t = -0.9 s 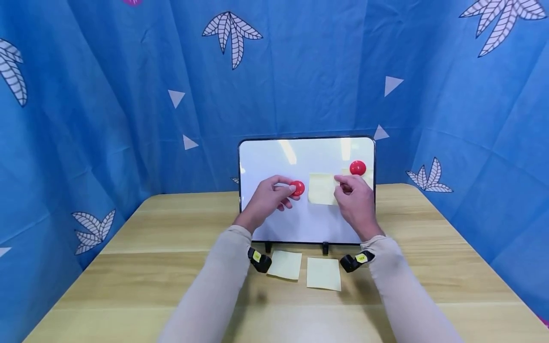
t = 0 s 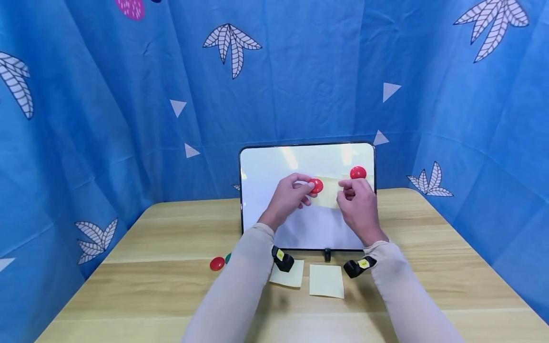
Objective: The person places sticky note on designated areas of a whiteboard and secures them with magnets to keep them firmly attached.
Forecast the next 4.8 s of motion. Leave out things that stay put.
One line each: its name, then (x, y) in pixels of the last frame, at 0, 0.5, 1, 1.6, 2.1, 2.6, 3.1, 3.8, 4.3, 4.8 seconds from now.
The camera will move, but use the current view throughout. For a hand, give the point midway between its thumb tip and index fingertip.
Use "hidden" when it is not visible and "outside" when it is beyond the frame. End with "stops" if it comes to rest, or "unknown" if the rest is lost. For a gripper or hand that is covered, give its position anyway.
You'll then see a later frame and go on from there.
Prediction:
red round magnet: (316, 186) (321, 182) (325, 179) stops
left hand: (311, 183) (317, 179) (322, 177) (321, 179) (319, 177) (309, 196) (297, 220) (294, 239) (284, 248) (266, 253)
right hand: (337, 188) (335, 188) (335, 188) (335, 188) (336, 187) (338, 191) (334, 195) (330, 223) (325, 242) (324, 249)

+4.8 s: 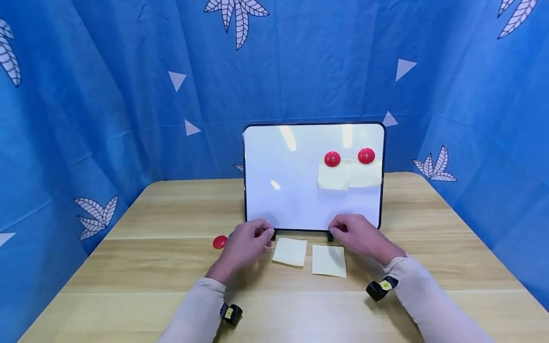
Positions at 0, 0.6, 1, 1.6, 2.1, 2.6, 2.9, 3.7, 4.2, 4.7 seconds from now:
left hand: (269, 235) (247, 228) (233, 223) (216, 226) (214, 235) (214, 239) (217, 241) stops
right hand: (327, 234) (330, 237) (332, 241) (332, 247) (332, 250) (333, 252) (333, 255) (332, 255) (334, 253) (334, 247)

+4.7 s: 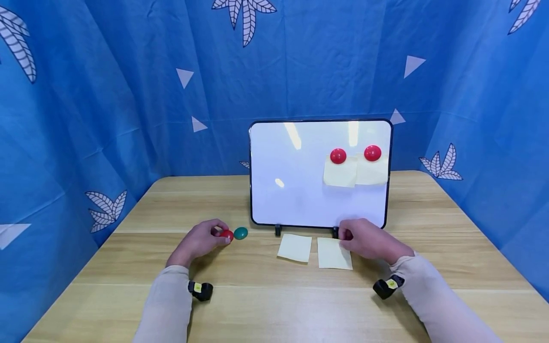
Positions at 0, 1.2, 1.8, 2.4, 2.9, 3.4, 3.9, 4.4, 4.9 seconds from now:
pale yellow sticky note: (335, 253) (333, 247) (334, 247) (333, 241) (333, 238) (333, 230) (329, 218) (325, 205) (321, 197)
right hand: (338, 244) (336, 240) (335, 237) (335, 230) (334, 229) (336, 220) (333, 208) (329, 194) (327, 185)

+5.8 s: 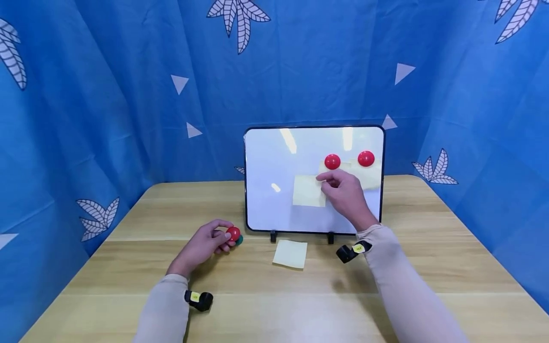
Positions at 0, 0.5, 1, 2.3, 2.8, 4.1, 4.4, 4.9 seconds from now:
red round magnet: (232, 233) (236, 227) (249, 213) (280, 196) (290, 189) (293, 185) (296, 186) (297, 188)
left hand: (227, 231) (232, 224) (244, 210) (276, 192) (286, 185) (288, 182) stops

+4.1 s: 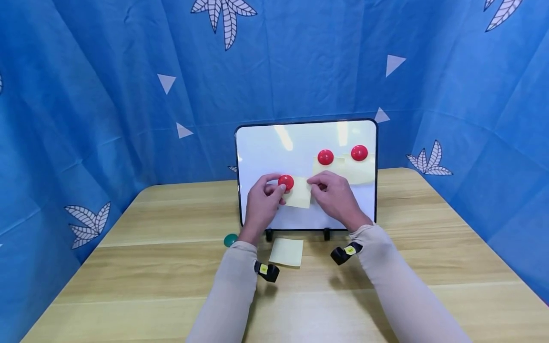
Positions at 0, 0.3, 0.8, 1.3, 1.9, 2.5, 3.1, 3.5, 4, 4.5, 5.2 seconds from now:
left hand: (280, 180) (283, 181) (283, 183) (285, 183) (283, 181) (285, 182) (287, 186) (280, 191) (273, 199) (273, 210) (247, 221)
right hand: (306, 184) (306, 184) (301, 187) (302, 188) (301, 187) (301, 188) (305, 188) (304, 197) (296, 218) (296, 233) (298, 245)

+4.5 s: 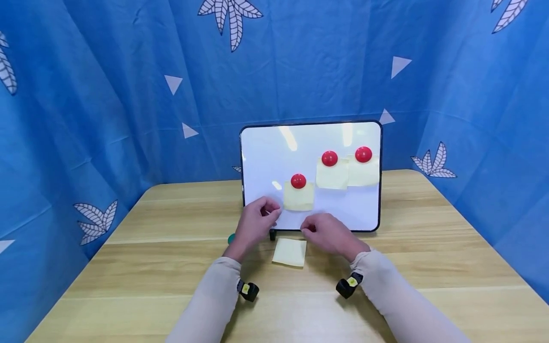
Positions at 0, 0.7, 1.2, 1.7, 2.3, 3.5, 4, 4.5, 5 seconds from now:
left hand: (277, 210) (251, 220) (237, 220) (229, 226) (226, 228) (229, 235) stops
right hand: (299, 233) (301, 245) (299, 251) (299, 252) (299, 253) (298, 252) (298, 252) (297, 253) (293, 249)

